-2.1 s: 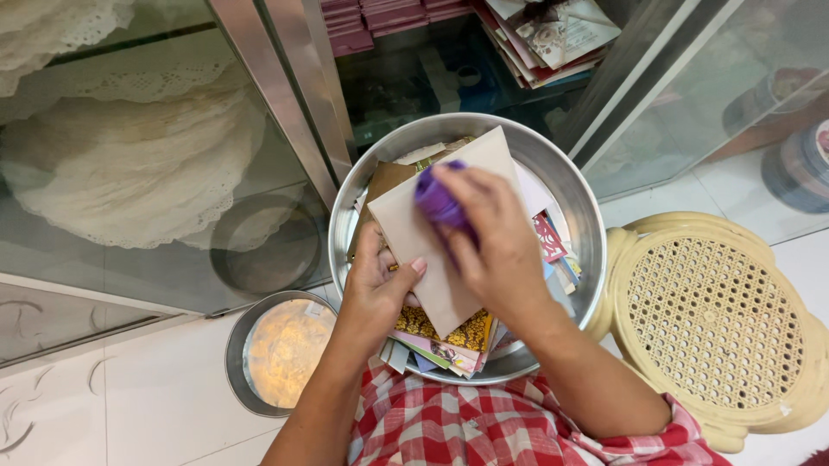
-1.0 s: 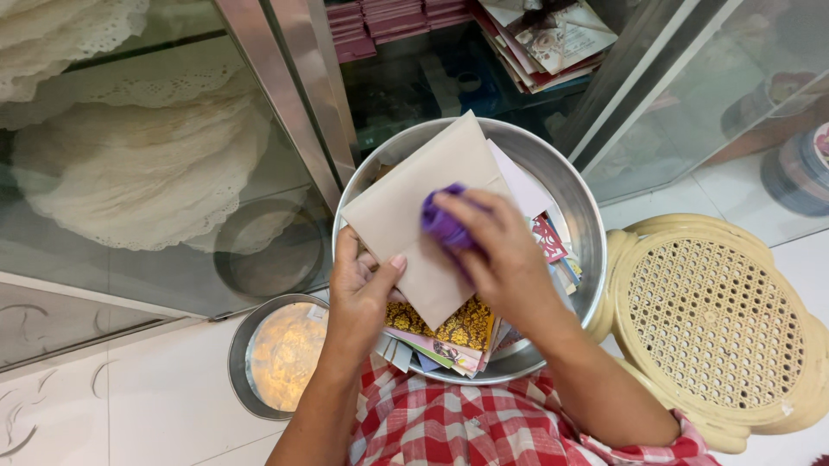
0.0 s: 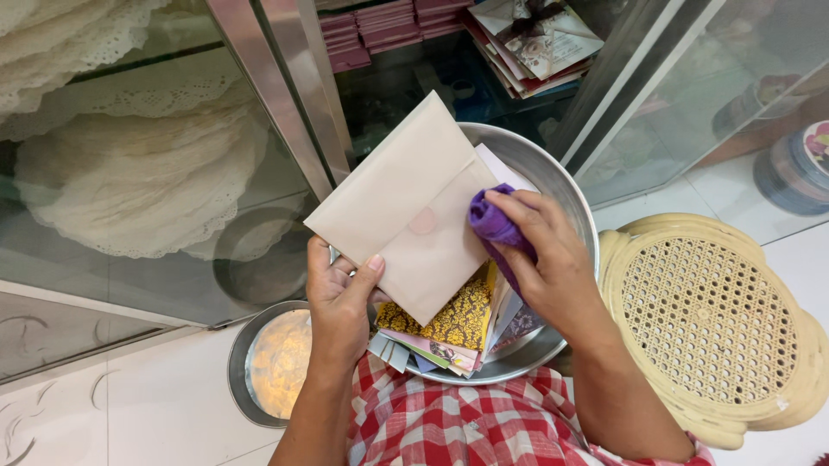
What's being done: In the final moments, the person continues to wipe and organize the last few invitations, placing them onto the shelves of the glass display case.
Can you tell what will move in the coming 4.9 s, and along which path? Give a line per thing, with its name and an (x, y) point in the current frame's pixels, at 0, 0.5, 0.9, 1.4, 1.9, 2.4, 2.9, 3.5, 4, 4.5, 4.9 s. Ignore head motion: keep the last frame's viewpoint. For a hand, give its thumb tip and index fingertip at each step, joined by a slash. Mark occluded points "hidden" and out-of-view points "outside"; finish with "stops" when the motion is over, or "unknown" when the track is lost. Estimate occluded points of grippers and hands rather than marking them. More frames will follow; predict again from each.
rolled purple cloth: (497, 221) (446, 221) (473, 182) (428, 249) (496, 244) (543, 229) (587, 105) (561, 129) (542, 124) (565, 125) (586, 120)
cream square envelope: (411, 207) (470, 241) (451, 246) (448, 225) (406, 197) (445, 158) (509, 41) (534, 22) (536, 26) (530, 51) (530, 51)
left hand: (372, 257)/(345, 232) (429, 280)/(418, 256) (418, 279)/(409, 255) (410, 260)/(396, 237) (366, 245)/(342, 220) (401, 200)/(379, 167) (485, 98)/(454, 66) (511, 53)/(480, 46) (511, 47)/(480, 47) (498, 60)/(470, 61) (475, 112)/(476, 90)
right hand: (499, 242)/(490, 193) (452, 249)/(440, 206) (470, 202)/(467, 155) (435, 269)/(410, 227) (490, 255)/(489, 205) (528, 220)/(538, 173) (580, 82)/(593, 55) (543, 116)/(546, 96) (523, 115)/(525, 99) (547, 112)/(549, 90) (576, 106)/(582, 76)

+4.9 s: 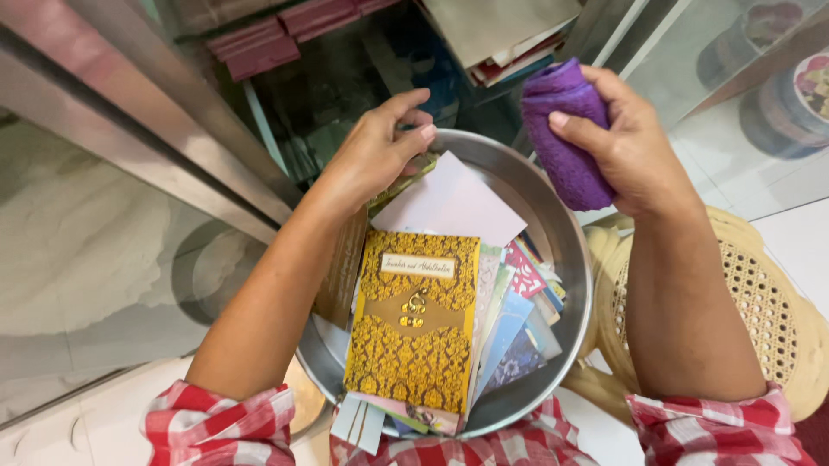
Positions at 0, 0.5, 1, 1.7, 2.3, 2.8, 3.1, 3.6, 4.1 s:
rolled purple cloth: (567, 135) (529, 226) (478, 282) (468, 288) (447, 277) (456, 270) (410, 330) (474, 292) (416, 372)
yellow damask invitation: (413, 318) (413, 318) (413, 318) (414, 303) (422, 301) (427, 303) (435, 298) (404, 278) (373, 256)
left hand: (429, 130)/(429, 95) (347, 300)/(353, 275) (352, 332)/(343, 305) (382, 358)/(358, 303) (378, 371)/(363, 309) (384, 381)/(373, 317) (380, 379)/(361, 313) (355, 375)/(330, 307) (338, 365)/(300, 304)
right hand: (553, 121)/(559, 75) (514, 218)/(516, 158) (463, 269)/(472, 222) (462, 280)/(476, 237) (448, 288)/(435, 248) (460, 281)/(448, 238) (422, 340)/(388, 314) (470, 301)/(462, 257) (435, 386)/(392, 361)

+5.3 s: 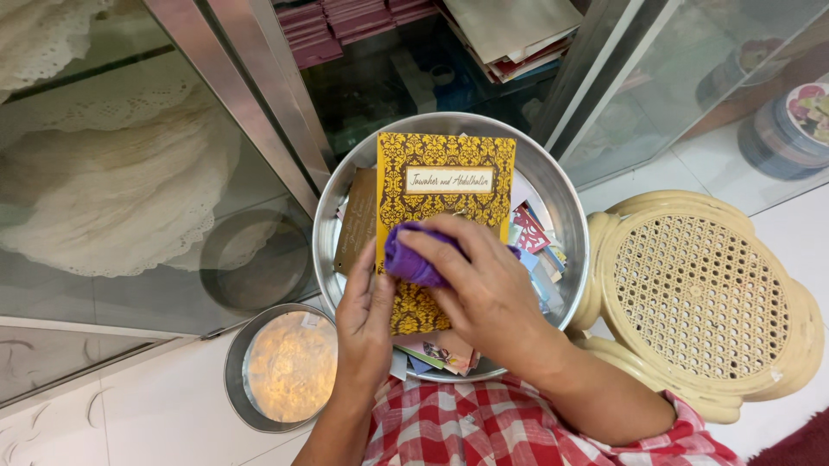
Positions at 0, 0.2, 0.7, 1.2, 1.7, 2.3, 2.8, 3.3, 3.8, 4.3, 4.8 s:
rolled purple cloth: (418, 256) (404, 285) (458, 255) (416, 268) (477, 176) (500, 193) (567, 131) (585, 99) (543, 94) (539, 83) (558, 74)
yellow damask invitation: (442, 227) (426, 225) (393, 221) (440, 231) (446, 243) (426, 225) (472, 108) (481, 19) (510, 3) outside (521, 0)
left hand: (384, 279)/(377, 236) (362, 270)/(358, 235) (340, 273)/(326, 236) (377, 281)/(370, 243) (390, 288)/(382, 248) (364, 264)/(351, 230) (402, 120)/(397, 93) (437, 29)/(429, 19) (493, 14)/(458, 10) (498, 39)/(473, 15) (505, 60)/(496, 28)
right hand: (426, 274)/(406, 235) (412, 302)/(387, 268) (467, 274)/(444, 235) (435, 282)/(399, 250) (476, 195)/(469, 139) (492, 207)/(489, 158) (546, 112)/(563, 72) (565, 79)/(578, 55) (522, 76)/(530, 55) (523, 60)/(536, 38) (546, 57)/(572, 15)

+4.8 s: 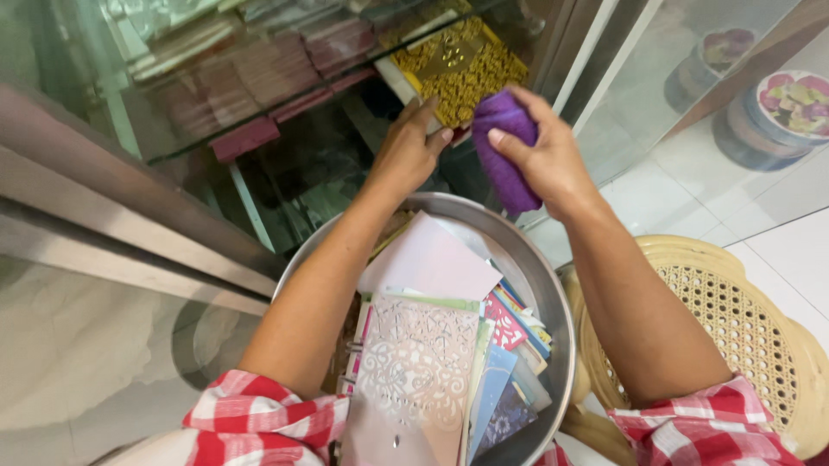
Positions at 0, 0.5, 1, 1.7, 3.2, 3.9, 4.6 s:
rolled purple cloth: (505, 150) (508, 214) (459, 329) (443, 353) (407, 354) (409, 335) (415, 324)
blush laser-cut invitation: (412, 382) (412, 382) (412, 382) (400, 379) (411, 379) (419, 389) (385, 330)
left hand: (449, 131)/(435, 96) (379, 262)/(381, 220) (333, 377)/(335, 340) (336, 388)/(327, 352) (349, 416)/(352, 368) (356, 423)/(358, 374) (328, 398)/(323, 350)
right hand: (489, 136)/(511, 85) (492, 207)/(501, 160) (445, 330)/(443, 277) (431, 347)/(436, 308) (417, 369)/(394, 332) (416, 348)/(395, 314) (425, 331)/(402, 297)

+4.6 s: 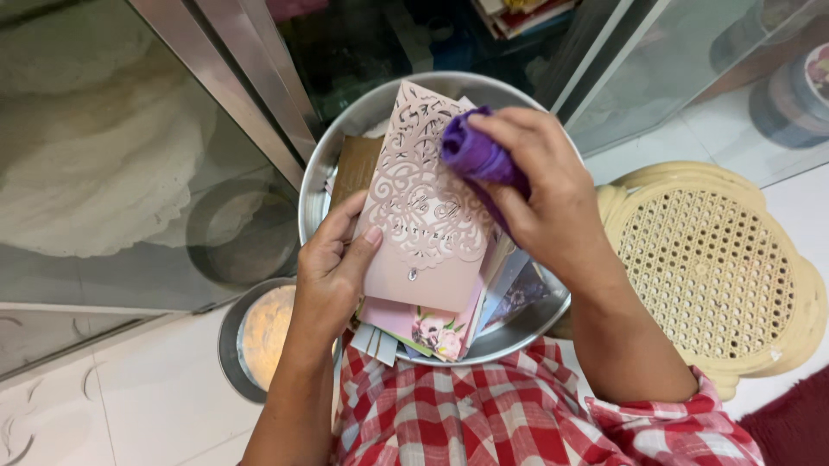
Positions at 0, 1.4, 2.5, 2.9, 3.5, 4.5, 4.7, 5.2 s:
rolled purple cloth: (481, 155) (508, 172) (586, 115) (468, 204) (542, 126) (561, 42) (587, 50) (563, 59)
blush laser-cut invitation: (427, 198) (475, 135) (499, 173) (503, 160) (497, 190) (467, 22) outside outside
left hand: (378, 232)/(375, 193) (400, 167)/(399, 122) (430, 192)/(435, 145) (421, 183)/(430, 138) (433, 195)/(442, 148) (413, 45)/(407, 25) (428, 4)/outside outside
right hand: (486, 170)/(477, 118) (510, 194)/(502, 142) (571, 131)/(597, 67) (472, 225)/(454, 180) (533, 148)/(545, 86) (548, 38)/outside (578, 39)/outside (543, 42)/(553, 11)

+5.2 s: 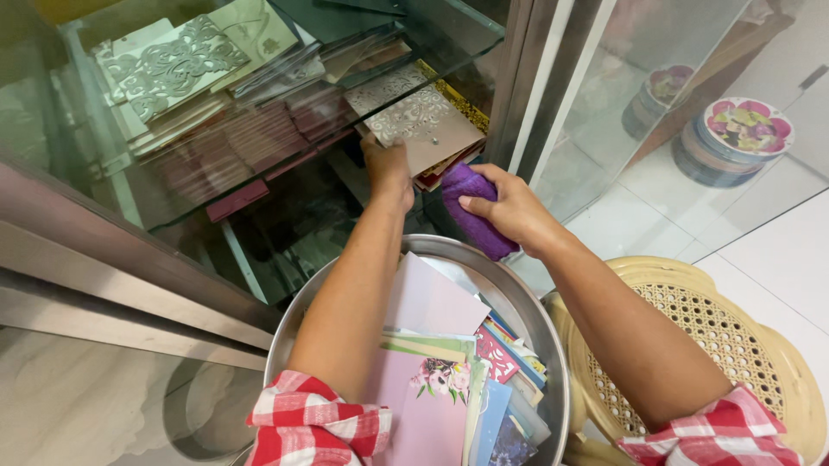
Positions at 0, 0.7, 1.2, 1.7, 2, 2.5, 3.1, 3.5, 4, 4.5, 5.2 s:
rolled purple cloth: (477, 210) (470, 178) (473, 184) (460, 230) (453, 284) (459, 327) (462, 337) (483, 336) (466, 295) (395, 295) (442, 196)
blush laser-cut invitation: (414, 119) (420, 104) (426, 144) stops
plain pale pink envelope: (430, 300) (430, 300) (430, 300) (430, 300) (430, 300) (430, 300) (408, 295) (408, 284) (407, 287) (422, 287) (417, 241)
left hand: (401, 136)/(381, 128) (426, 142)/(392, 125) (431, 155)/(416, 132) (403, 236)/(406, 207) (377, 299)/(388, 285) (381, 312)/(380, 296) (382, 310)/(378, 288) (376, 296)/(378, 273) (376, 312)/(370, 288) (387, 317)/(382, 294) (378, 263)/(371, 235)
right hand: (454, 201)/(456, 172) (453, 166)/(462, 138) (456, 175)/(461, 142) (445, 222)/(444, 178) (437, 280)/(438, 229) (449, 309)/(461, 270) (452, 320)/(468, 278) (471, 321)/(490, 272) (448, 289)/(463, 244) (397, 314)/(381, 278) (440, 212)/(435, 165)

